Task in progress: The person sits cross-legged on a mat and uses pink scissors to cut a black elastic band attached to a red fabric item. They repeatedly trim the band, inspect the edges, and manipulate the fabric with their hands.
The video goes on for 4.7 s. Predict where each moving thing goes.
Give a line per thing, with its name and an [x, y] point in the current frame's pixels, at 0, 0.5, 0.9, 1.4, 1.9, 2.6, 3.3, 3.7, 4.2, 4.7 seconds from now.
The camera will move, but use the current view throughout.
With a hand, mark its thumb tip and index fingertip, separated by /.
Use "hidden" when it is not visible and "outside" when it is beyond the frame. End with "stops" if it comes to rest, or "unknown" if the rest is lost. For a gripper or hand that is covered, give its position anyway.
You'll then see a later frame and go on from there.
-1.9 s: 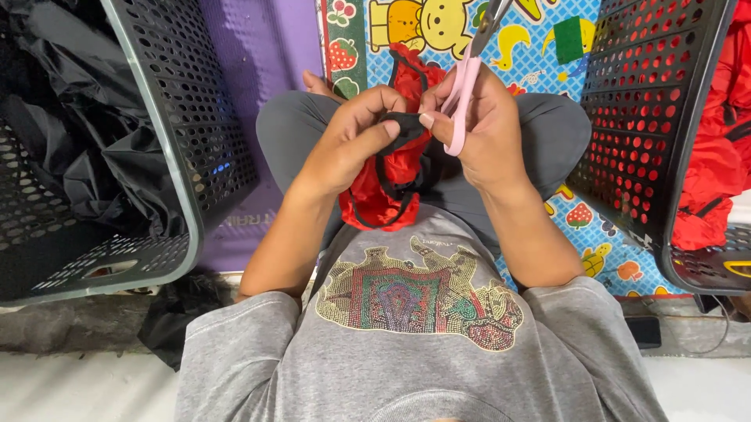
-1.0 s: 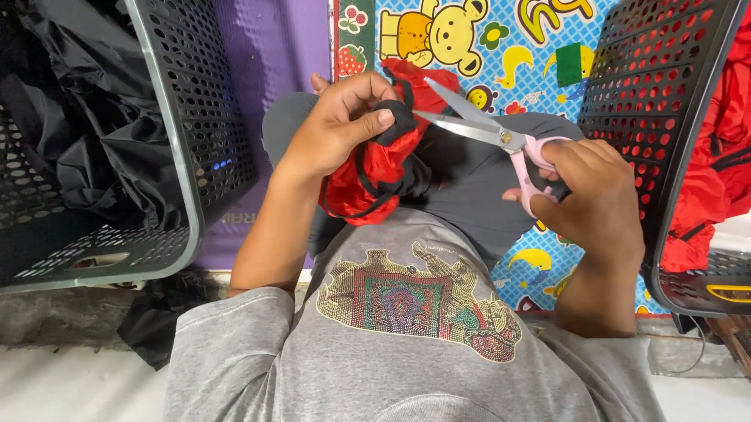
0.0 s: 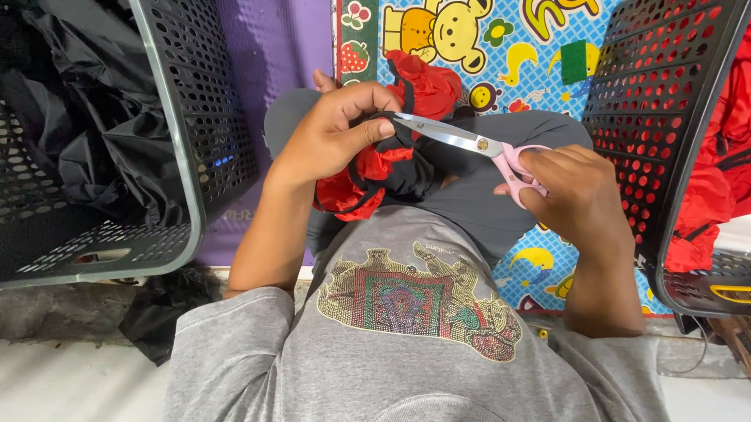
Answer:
pink-handled scissors: [486, 145] [509, 136] [473, 155] [476, 152] [483, 147] [479, 152] [484, 147] [488, 143] [481, 146] [481, 147]
right hand: [507, 185]/[522, 170] [498, 184]/[527, 163] [484, 202]/[495, 175] [489, 198]/[500, 164] [499, 177]/[515, 160] [490, 194]/[505, 170] [497, 177]/[515, 159] [514, 169]/[524, 153] [495, 179]/[509, 153] [496, 181]/[510, 154]

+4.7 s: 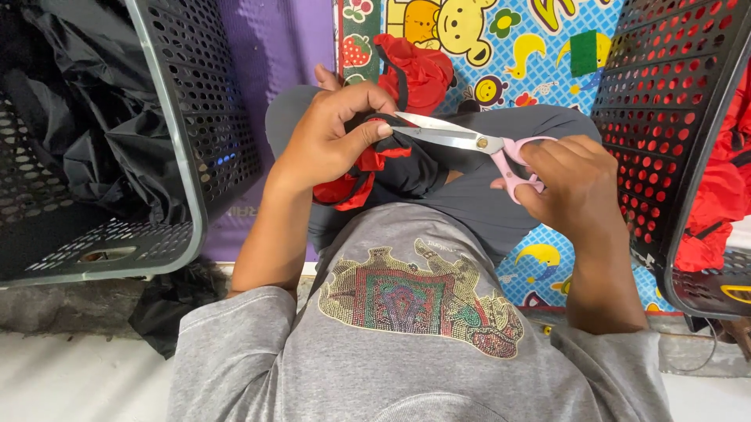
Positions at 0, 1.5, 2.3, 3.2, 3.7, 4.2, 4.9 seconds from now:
pink-handled scissors: [485, 143] [480, 150] [495, 132] [505, 24] [495, 31] stops
red fabric cover with black elastic: [383, 141] [382, 146] [385, 134] [377, 121] [398, 80] [400, 70] [424, 58]
left hand: [386, 122]/[389, 121] [386, 124]/[382, 122] [385, 120]/[381, 113] [348, 73]/[350, 54] [324, 59]/[328, 53] [365, 86]/[354, 79] [371, 83]/[371, 55]
right hand: [500, 178]/[514, 150] [490, 186]/[514, 176] [502, 168]/[524, 163] [498, 65]/[521, 55] [500, 26]/[511, 35] [381, 121]/[417, 92] [419, 115]/[439, 93]

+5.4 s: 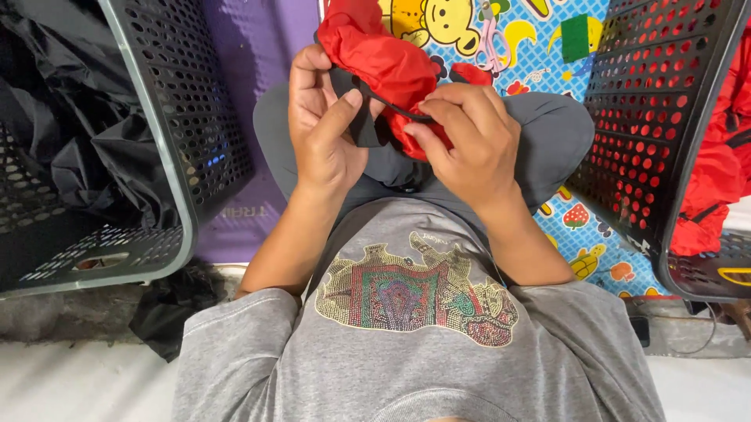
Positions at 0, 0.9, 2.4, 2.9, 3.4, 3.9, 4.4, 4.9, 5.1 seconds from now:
red fabric cover with black elastic: [393, 70] [404, 73] [412, 42] [384, 82] [459, 9] [492, 56] [450, 117] [445, 105] [443, 84]
left hand: [356, 100]/[328, 61] [345, 110]/[324, 46] [316, 94]/[299, 107] [307, 82]/[292, 100] [248, 28]/[250, 21] [340, 65]/[313, 73] [301, 104]/[311, 98] [324, 97]/[327, 84] [378, 118]/[371, 70]
right hand: [412, 122]/[424, 108] [473, 103]/[489, 100] [556, 58]/[565, 75] [451, 104]/[469, 77] [663, 48]/[697, 22] [670, 105]/[684, 107] [629, 91]/[620, 95] [569, 95]/[592, 90] [536, 100]/[548, 113]

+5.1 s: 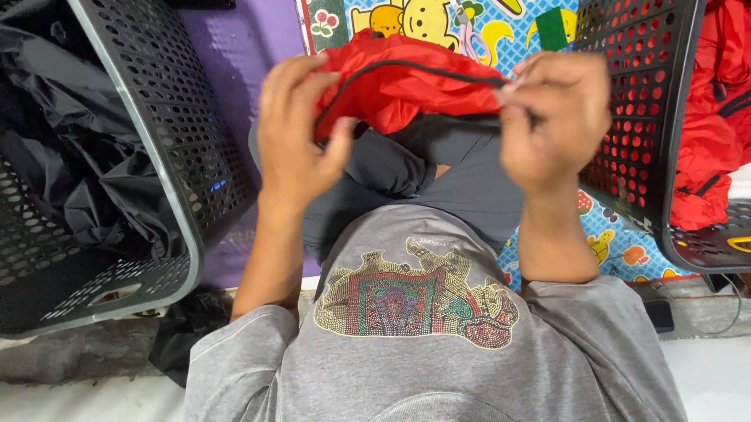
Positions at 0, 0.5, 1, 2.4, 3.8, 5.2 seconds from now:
red fabric cover with black elastic: [405, 82] [398, 77] [407, 85] [411, 101] [407, 97] [348, 62]
left hand: [350, 122]/[335, 77] [314, 104]/[302, 121] [265, 110]/[260, 122] [357, 98]/[357, 74] [375, 112]/[369, 86] [287, 72]/[258, 44]
right hand: [498, 86]/[508, 96] [500, 89]/[511, 83] [548, 50]/[566, 64] [423, 135]/[454, 108] [395, 108]/[395, 105] [557, 12]/[560, 17]

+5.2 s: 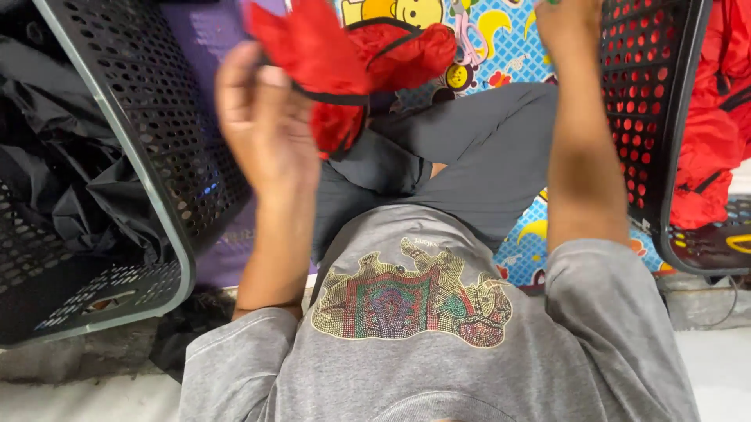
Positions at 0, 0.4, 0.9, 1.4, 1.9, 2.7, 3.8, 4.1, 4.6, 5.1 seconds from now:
red fabric cover with black elastic: [340, 64] [354, 46] [350, 44] [347, 47] [341, 50] [345, 51] [348, 50] [350, 50] [338, 59] [321, 65]
green scouring pad: [553, 2] [529, 6] outside [254, 134] [173, 182] hidden [264, 168] [314, 143] [396, 93] [495, 15]
left hand: [276, 76]/[245, 47] [341, 89]/[315, 46] [337, 80]/[312, 54] [348, 85]/[321, 74] [347, 92]/[322, 87] [351, 94]/[320, 102] [347, 95]/[316, 114] [327, 89]/[313, 108] [287, 89]/[275, 70] [227, 70]/[216, 55]
right hand: [553, 6]/[555, 11] [546, 27]/[560, 12] [481, 9]/outside [382, 104]/[351, 92] [388, 121]/[359, 99] [400, 118]/[354, 100] [385, 114]/[345, 102] [390, 112]/[356, 101] [437, 97]/[417, 56] [513, 38]/[500, 1]

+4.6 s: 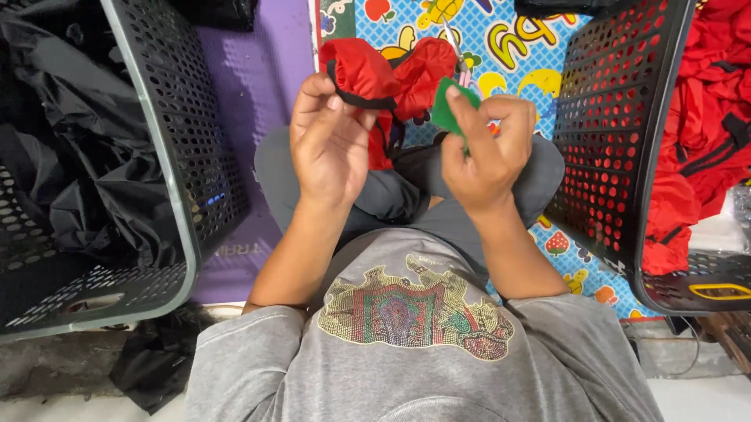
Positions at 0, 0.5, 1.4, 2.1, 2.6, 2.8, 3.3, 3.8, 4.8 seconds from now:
red fabric cover with black elastic: [385, 84] [370, 88] [379, 90] [409, 111] [414, 103] [414, 106] [422, 141] [423, 143] [399, 116]
green scouring pad: [454, 108] [510, 67] [550, 78] stops
left hand: [336, 105]/[329, 88] [290, 82]/[280, 69] [298, 116]/[266, 85] [253, 108]/[252, 90] [309, 110]/[303, 89] [334, 106]/[317, 96] [274, 116]/[282, 125] [268, 119]/[272, 132] [241, 104]/[231, 75]
right hand: [462, 127]/[452, 90] [520, 90]/[512, 58] [488, 100]/[504, 103] [530, 94]/[549, 78] [505, 107]/[508, 87] [483, 111]/[495, 103] [543, 106]/[533, 113] [546, 102]/[541, 106] [514, 104]/[524, 106]

